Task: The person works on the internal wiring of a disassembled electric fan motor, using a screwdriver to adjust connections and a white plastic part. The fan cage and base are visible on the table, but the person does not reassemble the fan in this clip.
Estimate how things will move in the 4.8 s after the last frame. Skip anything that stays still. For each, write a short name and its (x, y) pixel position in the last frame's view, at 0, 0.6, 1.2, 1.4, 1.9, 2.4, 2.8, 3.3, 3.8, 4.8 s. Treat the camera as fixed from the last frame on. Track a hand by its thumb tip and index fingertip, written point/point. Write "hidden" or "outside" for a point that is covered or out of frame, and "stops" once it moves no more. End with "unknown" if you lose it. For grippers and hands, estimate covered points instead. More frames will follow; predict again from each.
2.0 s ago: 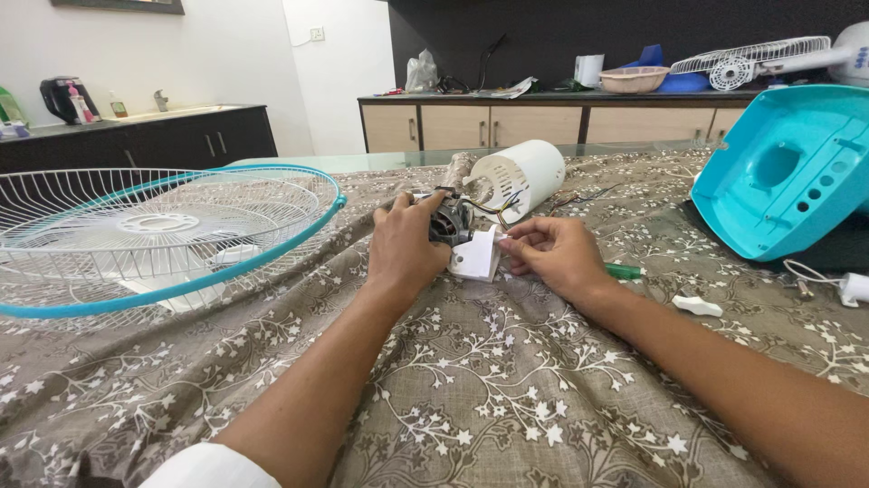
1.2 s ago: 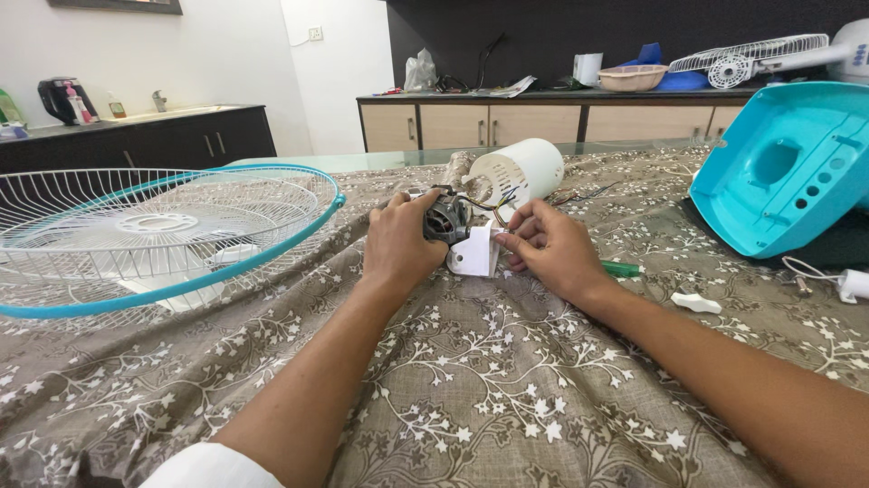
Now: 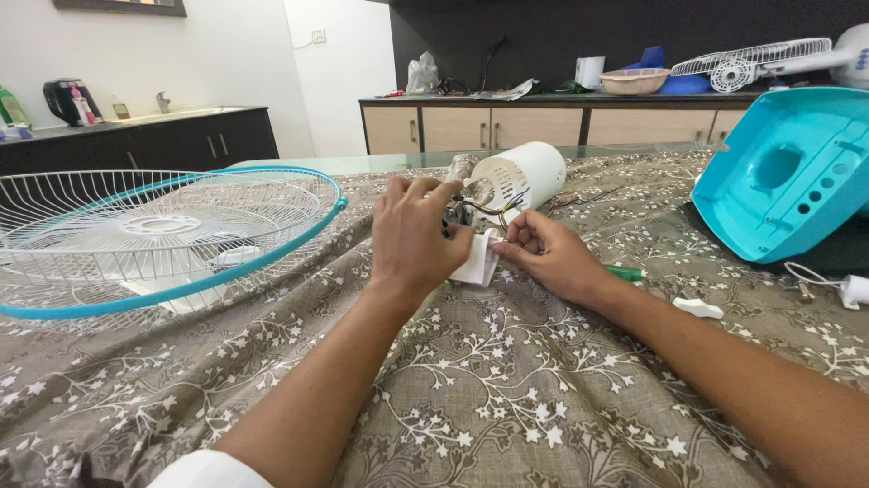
green-handled screwdriver: (621, 274) (621, 274) (566, 260) (574, 259) (536, 231) (522, 251) (524, 248) (526, 246) (524, 246) (529, 253)
left hand: (460, 230)/(455, 187) (475, 283)/(492, 254) (479, 279)/(489, 253) (483, 276)/(484, 256) (480, 278)/(476, 265) (479, 276)/(477, 266) (474, 276)/(475, 267) (481, 281)/(494, 254) stops
right hand: (499, 249)/(511, 247) (489, 277)/(495, 268) (573, 263)/(580, 247) (589, 273)/(592, 259) (522, 250)/(517, 233) (487, 279)/(492, 270) (488, 274)/(495, 272) (491, 275)/(494, 271) (492, 277)/(497, 273) (500, 266)/(512, 249)

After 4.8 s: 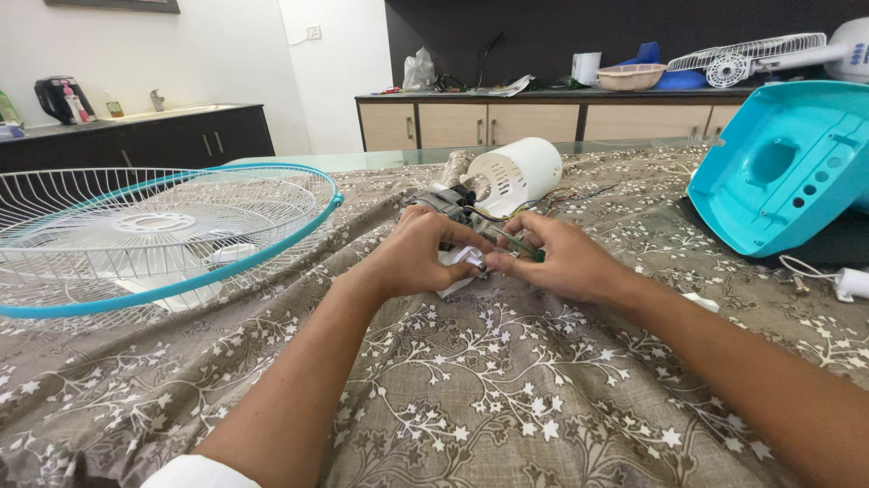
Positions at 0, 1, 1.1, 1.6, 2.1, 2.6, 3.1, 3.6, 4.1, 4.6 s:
green-handled screwdriver: (525, 248) (507, 257) (502, 258) (493, 260) hidden hidden hidden hidden hidden hidden
right hand: (497, 262)/(509, 245) (505, 266)/(506, 253) (499, 268)/(497, 254) (487, 274)/(504, 264) (486, 273)/(497, 269) (486, 273)/(499, 266) (487, 276)/(497, 271) stops

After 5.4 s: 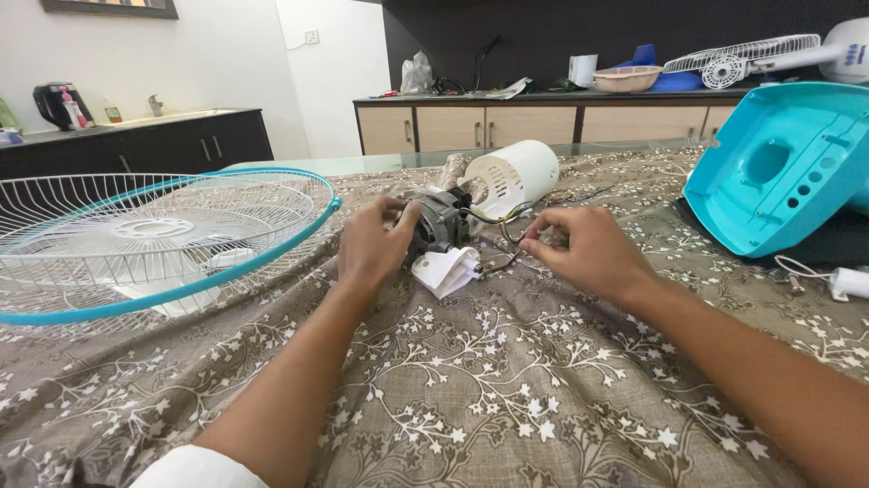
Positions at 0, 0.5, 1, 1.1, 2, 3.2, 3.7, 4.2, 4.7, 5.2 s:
white plastic motor bracket: (445, 270) (445, 270) (445, 270) (453, 272) (472, 241) (471, 228) (470, 217) (458, 254) (465, 258) (457, 268)
green-handled screwdriver: (534, 241) (519, 244) (517, 269) (515, 267) hidden hidden hidden hidden hidden (521, 257)
left hand: (417, 208)/(401, 211) (422, 210)/(388, 221) (457, 245)/(410, 269) (463, 231)/(415, 252) (444, 191)/(445, 222) (433, 226)/(425, 203) (432, 218)/(423, 193) (421, 210)/(415, 184) (422, 218)/(417, 193) (431, 232)/(412, 187)
right hand: (527, 249)/(531, 244) (503, 270)/(497, 236) (498, 290)/(485, 249) (498, 286)/(484, 241) (470, 271)/(490, 233) (478, 233)/(497, 232) (481, 224)/(498, 215) (475, 279)/(468, 244) (506, 265)/(502, 217) (502, 283)/(495, 256)

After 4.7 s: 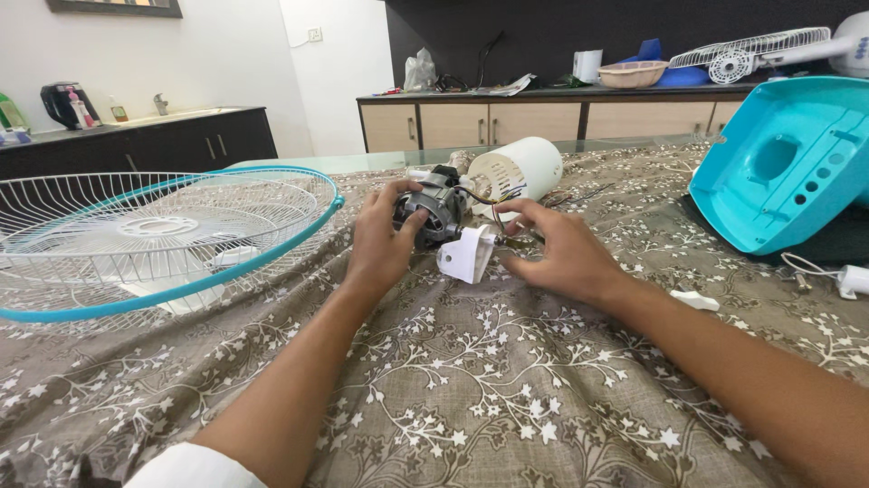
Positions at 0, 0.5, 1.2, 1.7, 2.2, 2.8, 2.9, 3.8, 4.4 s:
white plastic motor bracket: (466, 255) (458, 264) (451, 269) (457, 267) (457, 266) (457, 261) (458, 260) (450, 269) (450, 269)
green-handled screwdriver: hidden (522, 254) (526, 258) (527, 258) (528, 259) (523, 259) (524, 259) (692, 192) (558, 249)
left hand: (423, 214)/(417, 189) (432, 228)/(413, 184) (422, 215)/(394, 209) (468, 275)/(454, 254) (460, 276)/(457, 251) (469, 281)/(473, 247) (467, 279)/(471, 248) (462, 223)/(449, 228) (427, 205)/(414, 220)
right hand: (507, 262)/(503, 213) (503, 280)/(497, 253) (503, 281)/(500, 269) (504, 277)/(498, 267) (503, 277)/(499, 266) (502, 281)/(492, 256) (502, 280)/(492, 257) (662, 214)/(679, 215) (537, 278)/(534, 263)

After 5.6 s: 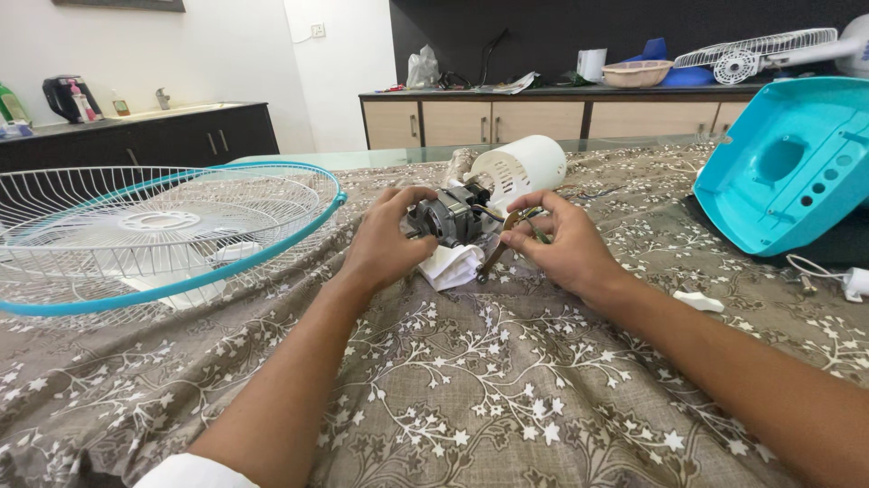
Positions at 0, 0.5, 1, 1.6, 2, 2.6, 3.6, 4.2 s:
green-handled screwdriver: (538, 230) (539, 231) (558, 226) (550, 243) (552, 241) hidden hidden hidden
left hand: (429, 244)/(432, 197) (435, 232)/(444, 235) (464, 258)/(451, 250) (460, 289)/(453, 253) (453, 275)/(453, 255) stops
right hand: (506, 239)/(510, 213) (508, 243)/(506, 232) (515, 252)/(516, 244) (529, 263)/(520, 262) (524, 264)/(515, 250) (489, 283)/(477, 273) stops

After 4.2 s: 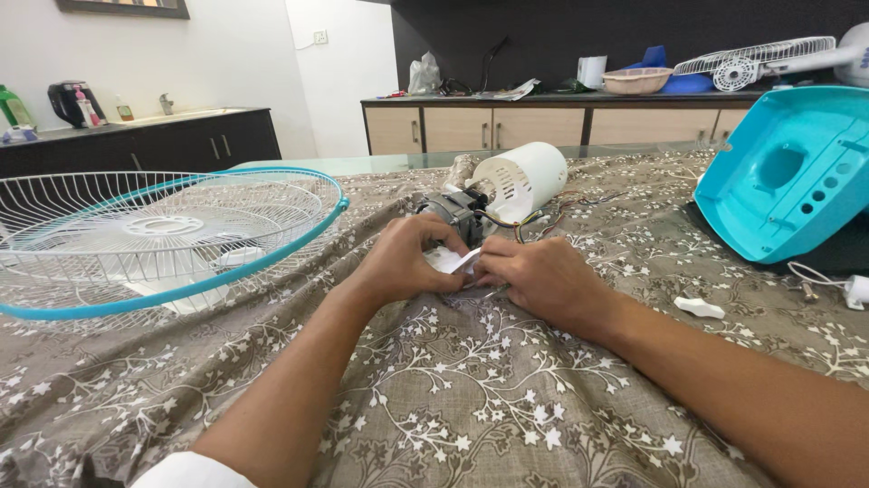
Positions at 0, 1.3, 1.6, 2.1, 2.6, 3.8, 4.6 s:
white plastic motor bracket: (454, 260) (465, 239) (470, 244) (481, 261) (491, 271) (485, 256) (501, 240)
green-handled screwdriver: hidden (595, 224) (623, 215) (609, 228) (625, 211) hidden hidden
left hand: (458, 284)/(457, 258) (462, 236)/(461, 225) (472, 240)/(471, 228) (481, 264)/(482, 251) (496, 272)/(493, 258) (468, 210)/(471, 236) (498, 254)/(490, 227)
right hand: (490, 282)/(483, 274) (571, 246)/(576, 240) (599, 240)/(599, 232) (594, 254)/(586, 246) (598, 225)/(602, 227) (503, 287)/(501, 235) (525, 266)/(516, 225)

